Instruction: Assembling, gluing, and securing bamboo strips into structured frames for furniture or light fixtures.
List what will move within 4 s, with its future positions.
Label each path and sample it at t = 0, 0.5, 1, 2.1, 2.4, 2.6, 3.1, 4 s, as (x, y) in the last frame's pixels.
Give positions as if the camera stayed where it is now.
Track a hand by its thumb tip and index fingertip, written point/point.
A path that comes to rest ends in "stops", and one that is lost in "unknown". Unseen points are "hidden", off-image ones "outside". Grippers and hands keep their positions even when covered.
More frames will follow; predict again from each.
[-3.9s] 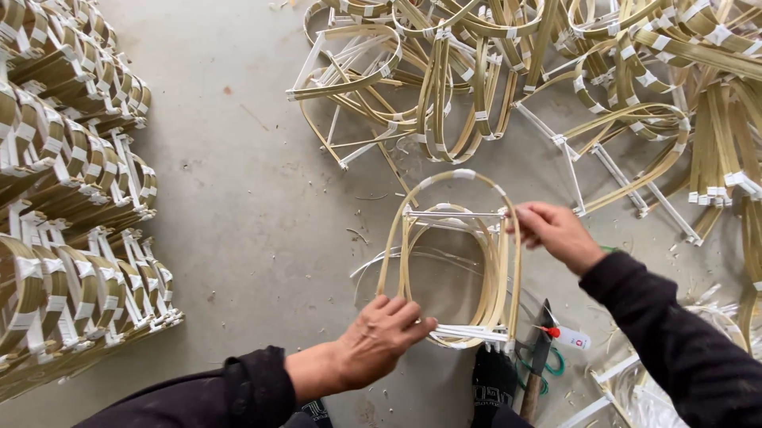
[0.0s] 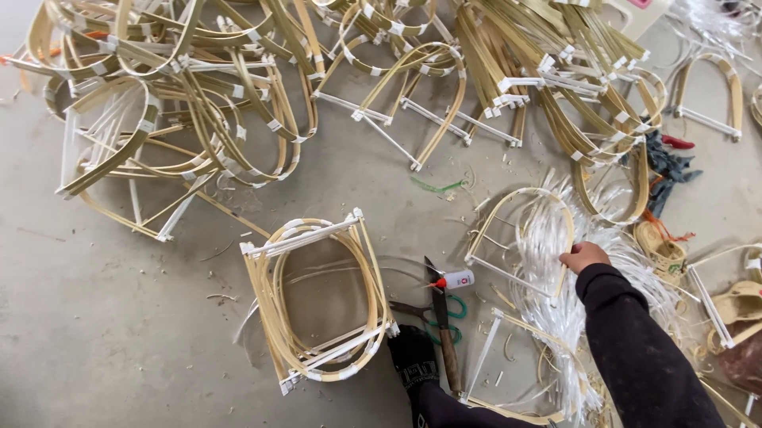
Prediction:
U-shaped bamboo frame with white crossbar: (522, 244) (418, 242) (351, 313) hidden hidden hidden hidden hidden
U-shaped bamboo frame with white crossbar: (526, 371) (526, 371) (538, 385) (329, 333) (315, 379) (314, 366) (304, 351) hidden
bunch of nested bamboo frames: (319, 297) (319, 297) (319, 297) (319, 297) (319, 297) (319, 297) (329, 334) (351, 331)
right hand: (562, 252)/(570, 251) (481, 246)/(468, 232) (526, 332)/(530, 312) (439, 351)/(422, 346) (428, 368)/(414, 353) (423, 271)/(421, 249) (372, 286)/(378, 261) (387, 284)/(380, 296)

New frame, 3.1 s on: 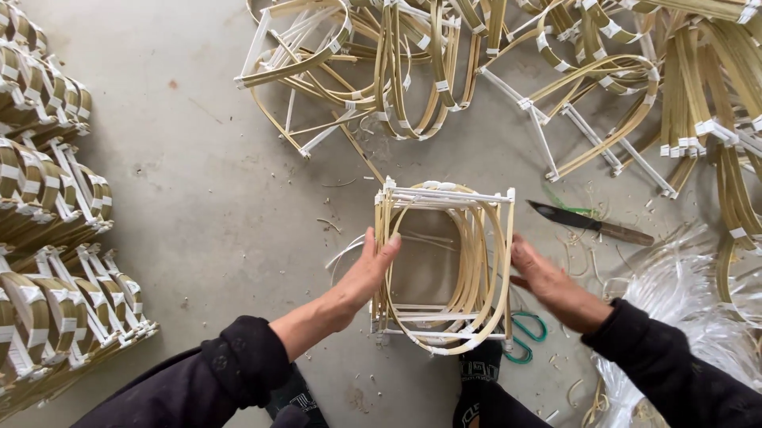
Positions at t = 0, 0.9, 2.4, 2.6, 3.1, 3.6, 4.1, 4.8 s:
bunch of nested bamboo frames: (443, 267) (436, 280) (476, 259) (512, 249) (513, 243) (597, 227) (585, 216) (556, 192)
wide U-shaped bamboo frame with taped ends: hidden hidden hidden hidden hidden (430, 278) (445, 266) (454, 269)
left hand: (394, 240)/(370, 227) (364, 251)/(393, 254) (397, 257)/(403, 237) (438, 264)/(439, 230) (432, 245)/(446, 222) (388, 273)/(368, 247) (403, 293)/(391, 249) (437, 339)/(418, 279)
right hand: (518, 248)/(510, 234) (489, 261)/(467, 268) (508, 272)/(510, 272) (535, 268)/(535, 267) (529, 257)/(529, 254) (606, 261)/(614, 258) (592, 249)/(606, 255) (577, 207)/(587, 204)

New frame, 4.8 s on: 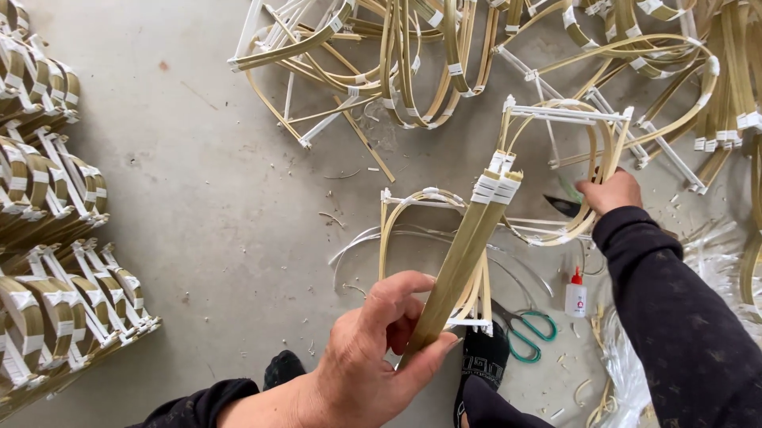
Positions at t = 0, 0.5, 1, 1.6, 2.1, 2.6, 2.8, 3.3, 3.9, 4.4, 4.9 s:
bunch of nested bamboo frames: (564, 170) (583, 200) stops
wide U-shaped bamboo frame with taped ends: (462, 262) (526, 276) (439, 245) (484, 247) (443, 237) (466, 271) (482, 277) (462, 291) (448, 295) (441, 292) (442, 297)
knife with dark blade and wooden handle: (567, 208) (567, 208) (567, 208) (650, 277) (707, 290) outside outside outside (524, 420) (525, 379) (522, 424)
left hand: (447, 338)/(423, 276) (506, 360)/(495, 284) (482, 308)/(491, 303) (447, 275)/(459, 270) (383, 282)/(401, 274) (376, 304)/(397, 298) (384, 306)/(405, 300) (375, 309)/(396, 305) (374, 313)/(395, 311) stops
right hand: (587, 185)/(597, 180) (507, 247)/(495, 232) (566, 231)/(554, 223) (651, 298)/(655, 282) (733, 244)/(724, 228) (453, 315)/(424, 273) (428, 325)/(405, 286) (427, 311)/(406, 280) (436, 296)/(419, 269) (451, 281)/(435, 258) (431, 297)/(416, 270)

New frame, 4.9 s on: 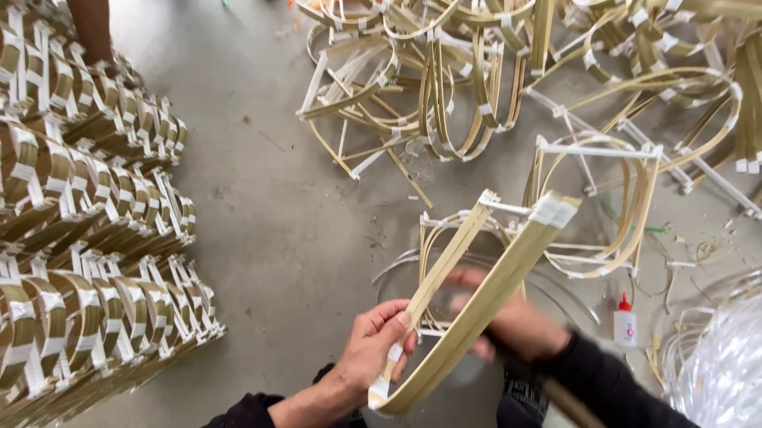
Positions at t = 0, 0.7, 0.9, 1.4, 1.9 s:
wide U-shaped bamboo frame with taped ends: (470, 297) (461, 287) (467, 283) (478, 276) (476, 281)
knife with dark blade and wooden handle: (530, 371) (532, 342) (513, 370) (511, 358) (527, 357)
left hand: (405, 313)/(423, 310) (401, 312)/(419, 310) (403, 306)/(423, 303) (403, 294)/(423, 293) (398, 294)/(417, 293)
right hand: (459, 294)/(445, 272) (468, 284)/(452, 264) (451, 301)/(433, 282) (447, 298)/(427, 280) (451, 285)/(434, 264)

